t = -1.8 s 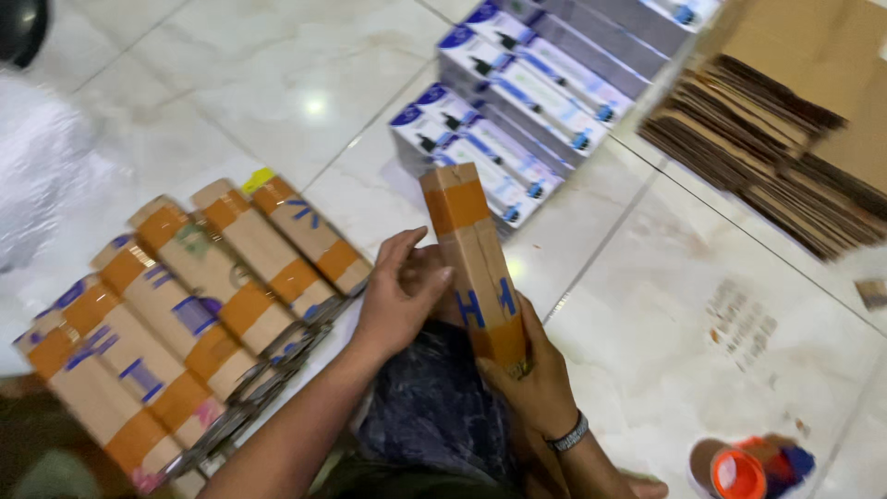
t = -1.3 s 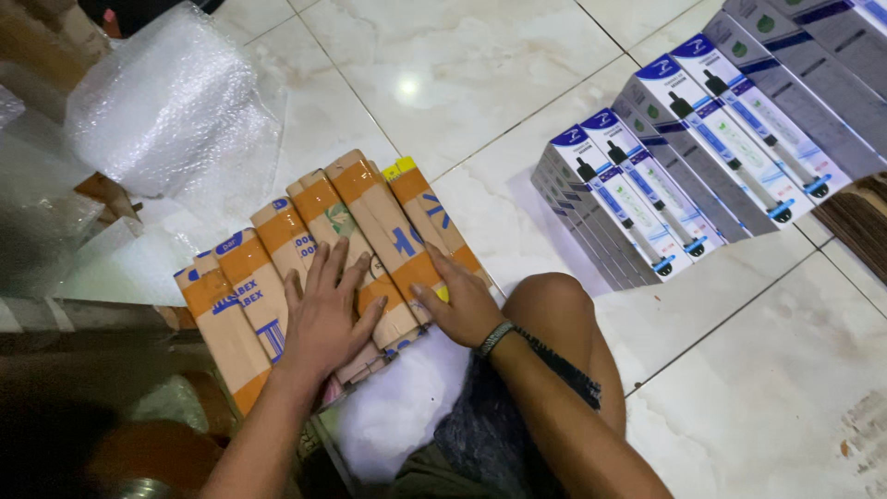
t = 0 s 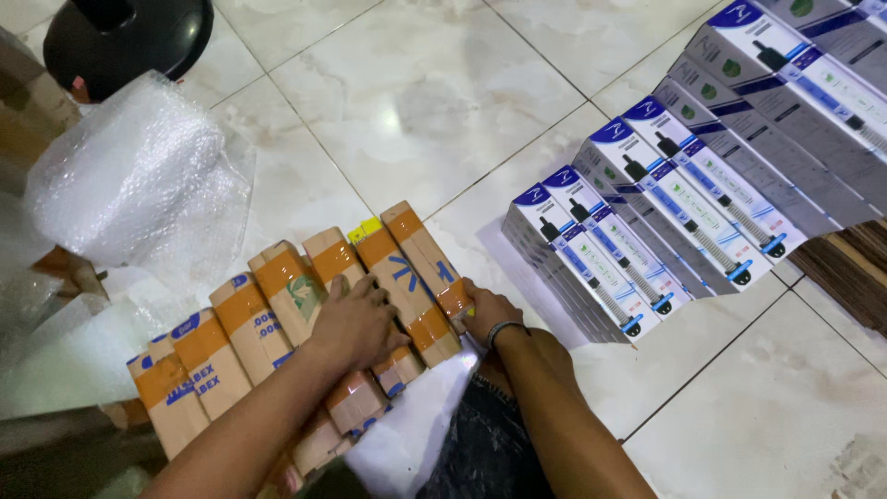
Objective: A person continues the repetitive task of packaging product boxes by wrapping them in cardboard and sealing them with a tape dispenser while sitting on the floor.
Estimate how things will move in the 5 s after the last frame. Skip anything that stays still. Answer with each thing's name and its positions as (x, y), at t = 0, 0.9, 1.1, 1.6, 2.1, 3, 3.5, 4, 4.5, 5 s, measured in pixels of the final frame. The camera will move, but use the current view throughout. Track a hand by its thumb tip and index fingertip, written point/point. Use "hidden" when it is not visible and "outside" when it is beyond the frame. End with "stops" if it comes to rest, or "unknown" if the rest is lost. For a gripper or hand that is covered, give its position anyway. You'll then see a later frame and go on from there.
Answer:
cardboard sheet with yellow sticker: outside outside outside outside outside outside (745, 467) (730, 478) (738, 487) (751, 482)
left hand: (407, 346)/(396, 325) (565, 404)/(572, 375) (612, 486)/(630, 453) (686, 497)/(698, 426) (689, 479)/(717, 419) (693, 399)/(688, 375) (748, 467)/(773, 434) (756, 440)/(779, 445) (751, 435)/(776, 440) outside
right hand: (462, 327)/(465, 287) (634, 441)/(673, 408) outside outside outside outside outside outside outside outside

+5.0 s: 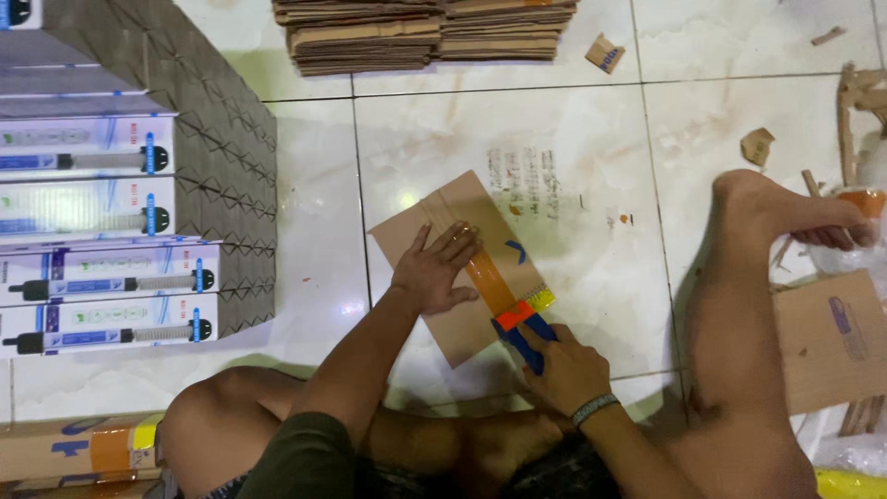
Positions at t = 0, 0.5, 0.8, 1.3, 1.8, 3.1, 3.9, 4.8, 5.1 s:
cardboard sheet with yellow sticker: (460, 268) (469, 264) (549, 324) (476, 277) (485, 280) (464, 278) (466, 278) (413, 297) (413, 297)
orange and blue tape dispenser: (524, 334) (536, 354) (625, 315) (466, 220) (554, 356) (464, 235) (618, 319) (611, 310) (611, 310)
white and blue aquarium heater box: (108, 324) (108, 324) (108, 324) (108, 324) (108, 324) (108, 324) (108, 324) (108, 324) (86, 313)
left hand: (483, 309)/(490, 260) (499, 351)/(502, 298) (527, 299)/(521, 297) (472, 288)/(451, 249) (474, 291)/(449, 250) (452, 273)/(436, 243) (481, 286)/(484, 221) (394, 366)/(398, 333) (378, 350)/(368, 343)
right hand: (525, 377)/(525, 337) (546, 393)/(538, 352) (596, 371)/(597, 319) (466, 249)/(462, 217) (555, 400)/(551, 349) (461, 271)/(467, 238) (612, 330)/(599, 294) (241, 350)/(212, 309) (180, 339)/(144, 327)

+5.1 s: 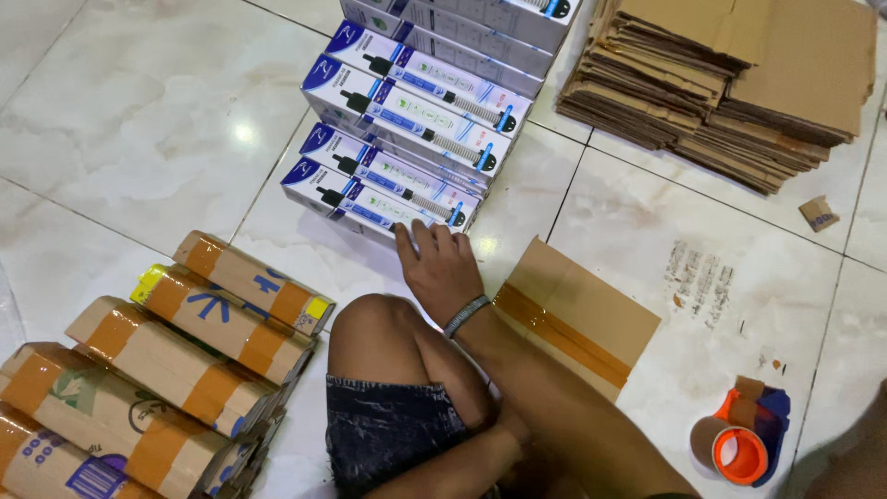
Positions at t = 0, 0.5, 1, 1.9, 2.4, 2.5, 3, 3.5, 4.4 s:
cardboard sheet with yellow sticker: (575, 319) (575, 319) (579, 321) (579, 323) (595, 318) (597, 311) (590, 342) (603, 328) (607, 347)
white and blue aquarium heater box: (367, 205) (574, 338) (546, 334) (537, 330) (544, 334) (547, 320) (563, 358) hidden hidden
left hand: (518, 353)/(509, 342) (541, 384)/(519, 380) (542, 362)/(534, 373) (542, 362)/(533, 373) (565, 369)/(562, 359) (570, 359)/(567, 333) (572, 360)/(557, 347) (567, 380)/(576, 335) (579, 363)/(587, 344)
right hand: (415, 259)/(404, 236) (614, 381)/(609, 351) (575, 384)/(572, 344) (564, 371)/(560, 355) (565, 374)/(563, 350) (571, 365)/(570, 335) (573, 398)/(580, 361) (585, 379)/(592, 344) (721, 406)/(760, 374)

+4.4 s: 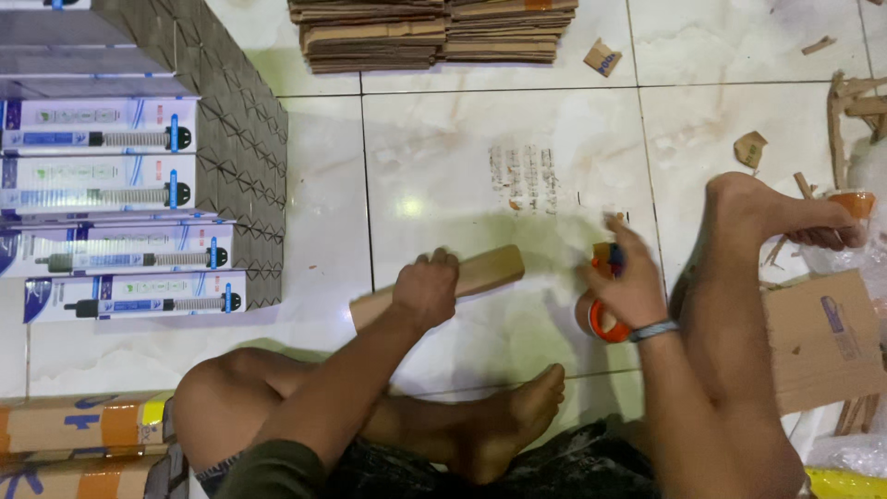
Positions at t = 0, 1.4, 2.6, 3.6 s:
cardboard sheet with yellow sticker: (438, 288) (425, 255) (434, 249) (439, 251)
orange and blue tape dispenser: (604, 294) (485, 240) (501, 255) (558, 337)
left hand: (447, 305)/(448, 283) (464, 289)/(454, 232) (474, 278)/(451, 234) (502, 252)/(485, 206)
right hand: (567, 283)/(590, 235) (481, 282)/(484, 239) (498, 288)/(505, 263) (559, 353)/(554, 311)

